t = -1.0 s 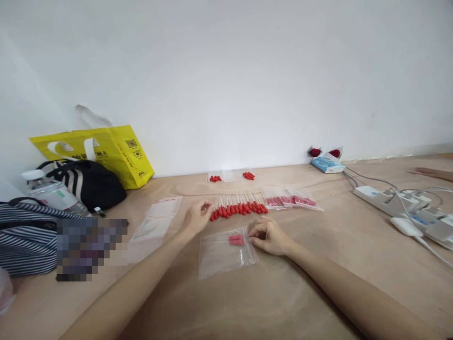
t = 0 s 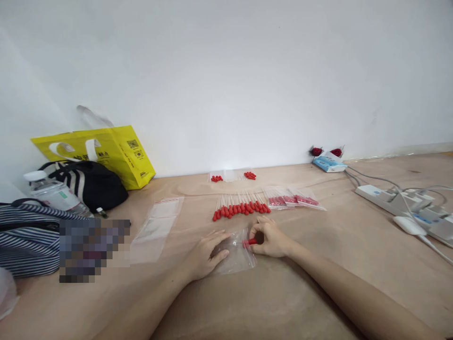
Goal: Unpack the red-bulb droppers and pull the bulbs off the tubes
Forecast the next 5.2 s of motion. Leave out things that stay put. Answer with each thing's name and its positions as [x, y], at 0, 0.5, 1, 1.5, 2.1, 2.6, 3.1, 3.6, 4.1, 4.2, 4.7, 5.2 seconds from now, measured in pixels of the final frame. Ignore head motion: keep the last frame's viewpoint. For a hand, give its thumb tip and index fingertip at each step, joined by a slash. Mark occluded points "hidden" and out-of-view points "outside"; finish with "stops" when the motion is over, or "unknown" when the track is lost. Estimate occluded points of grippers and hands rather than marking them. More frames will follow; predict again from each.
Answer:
clear zip bag: [229, 253] [230, 253] [224, 256] [224, 256] [224, 256] [224, 256] [224, 256] [218, 263] [148, 243] stops
bunch of red-bulb droppers: [246, 243] [261, 237] [276, 214] [230, 229] [210, 211] [211, 214] [215, 213] stops
left hand: [227, 252]/[231, 235] [225, 251]/[231, 236] [225, 234]/[230, 236] [233, 218]/[231, 223] [219, 205]/[210, 206] [216, 213]/[208, 213] [209, 217]/[205, 221] [217, 242]/[212, 245] [139, 231]/[132, 231] [145, 228]/[143, 224] [210, 215]/[210, 211] [206, 216]/[210, 212]
right hand: [248, 248]/[251, 243] [265, 245]/[264, 241] [273, 213]/[276, 215] [238, 238]/[242, 230] [254, 226]/[253, 221] [254, 227]/[252, 223] [250, 232]/[249, 231] [246, 260]/[240, 249] [246, 257]/[241, 248] [246, 257]/[241, 248] [292, 205]/[285, 199] [317, 207]/[313, 207]

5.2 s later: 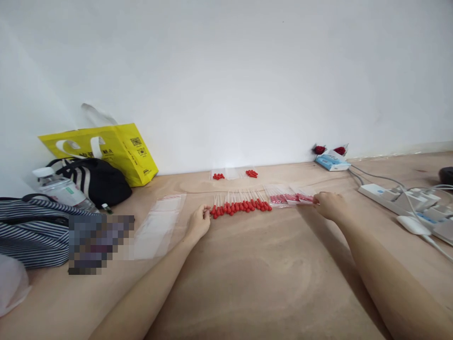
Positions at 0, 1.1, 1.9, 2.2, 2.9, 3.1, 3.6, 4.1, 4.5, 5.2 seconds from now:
clear zip bag: [304, 197] [226, 255] [232, 250] [232, 251] [231, 252] [231, 252] [231, 252] [230, 251] [231, 248] [235, 243]
bunch of red-bulb droppers: hidden [235, 259] [240, 254] [240, 254] [240, 252] [240, 252] [241, 252] [240, 251] [241, 245] [241, 245]
left hand: [207, 212]/[211, 209] [234, 263]/[243, 239] [241, 234]/[255, 232] [247, 235]/[249, 240] [248, 237]/[250, 239] [247, 236]/[247, 239] [248, 236]/[247, 241] [246, 235]/[246, 240] [244, 230]/[246, 237] [231, 258]/[236, 236]
right hand: [319, 205]/[315, 205] [253, 244]/[253, 248] [249, 242]/[252, 246] [247, 243]/[253, 247] [256, 238]/[254, 245] [256, 237]/[252, 244] [249, 237]/[251, 245] [247, 236]/[246, 241] [251, 230]/[252, 239] [251, 244]/[252, 242]

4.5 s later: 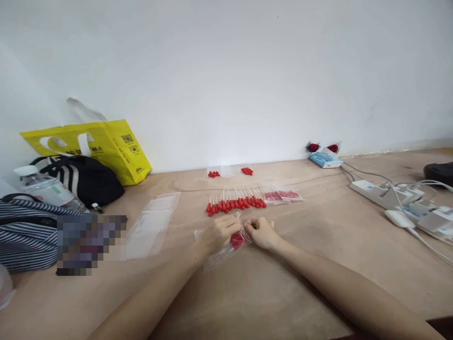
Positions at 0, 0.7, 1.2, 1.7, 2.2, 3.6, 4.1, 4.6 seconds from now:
bunch of red-bulb droppers: [235, 243] [235, 242] [235, 241] [240, 240] [255, 227] [196, 209] [200, 209] [204, 208]
left hand: [238, 228]/[240, 234] [225, 256]/[230, 233] [225, 254]/[230, 233] [225, 255]/[230, 235] [223, 253]/[229, 235] [207, 200]/[207, 205] unknown
right hand: [246, 227]/[246, 236] [245, 241]/[247, 239] [245, 251]/[242, 236] [245, 253]/[246, 240] [257, 236]/[258, 223] [251, 225]/[246, 213] [254, 222]/[250, 222] [250, 231]/[248, 232]

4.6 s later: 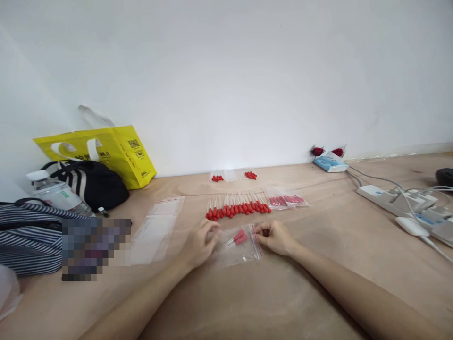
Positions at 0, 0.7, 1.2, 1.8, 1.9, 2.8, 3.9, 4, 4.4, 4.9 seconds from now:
clear zip bag: [233, 246] [233, 246] [235, 247] [237, 252] [237, 252] [237, 252] [213, 250] [194, 247] [152, 244] [142, 261]
pair of red-bulb droppers: [236, 239] [239, 243] [257, 233] [256, 220] [241, 228] [219, 207] [217, 210] [217, 210] [217, 210] hidden
left hand: [218, 230]/[220, 226] [231, 256]/[236, 237] [230, 255]/[235, 237] [240, 230]/[244, 232] [245, 228]/[247, 233] [226, 201]/[222, 204] [207, 238]/[207, 227] [183, 235]/[180, 221] [144, 240]/[141, 231] [222, 243]/[226, 237]
right hand: [255, 237]/[253, 238] [246, 251]/[247, 241] [258, 238]/[260, 232] [261, 226]/[257, 222] [253, 243]/[243, 240] [256, 238]/[252, 238] [251, 232]/[260, 234] [263, 217]/[269, 221] [289, 208]/[290, 197] [313, 185]/[306, 186]

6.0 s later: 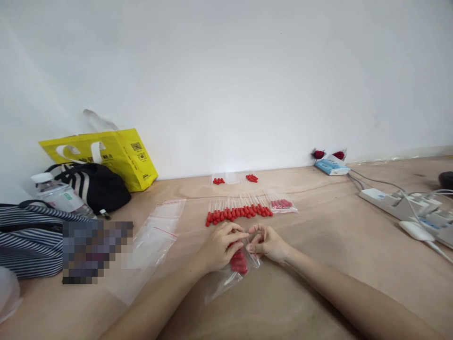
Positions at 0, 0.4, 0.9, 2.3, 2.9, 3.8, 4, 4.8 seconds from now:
clear zip bag: [229, 264] [227, 267] [229, 267] [228, 265] [228, 267] [231, 251] stops
bunch of red-bulb droppers: [236, 263] [235, 265] [235, 264] [234, 261] [233, 264] [235, 249] [235, 252] [234, 253]
left hand: [240, 243]/[250, 237] [244, 248]/[245, 249] [242, 244]/[244, 251] [240, 242]/[242, 247] [244, 246]/[244, 252] [240, 250]/[243, 240] [232, 268]/[237, 239] [229, 257]/[232, 244]
right hand: [245, 248]/[250, 234] [245, 247]/[249, 236] [244, 252]/[245, 238] [240, 245]/[247, 257] [241, 246]/[247, 257] [249, 243]/[249, 244] [250, 249]/[249, 246] [242, 265]/[234, 255]

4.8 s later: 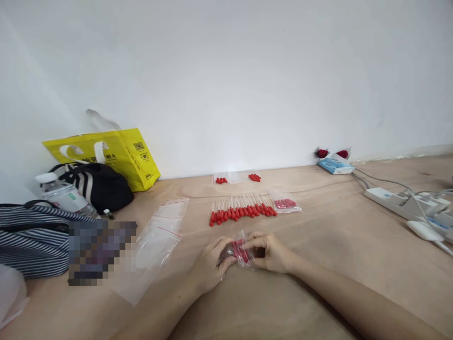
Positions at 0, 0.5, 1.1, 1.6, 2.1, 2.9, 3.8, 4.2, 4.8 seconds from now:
bunch of red-bulb droppers: [239, 253] [243, 252] [247, 251] [255, 248] [257, 246] [272, 241] [277, 242] [289, 219] [263, 201]
right hand: [247, 265]/[238, 256] [250, 264]/[249, 258] [249, 263]/[247, 254] [258, 258]/[254, 254] [258, 257]/[252, 251] [280, 235]/[280, 233] [282, 252]/[277, 245] [291, 227]/[286, 219] [265, 203]/[259, 199]

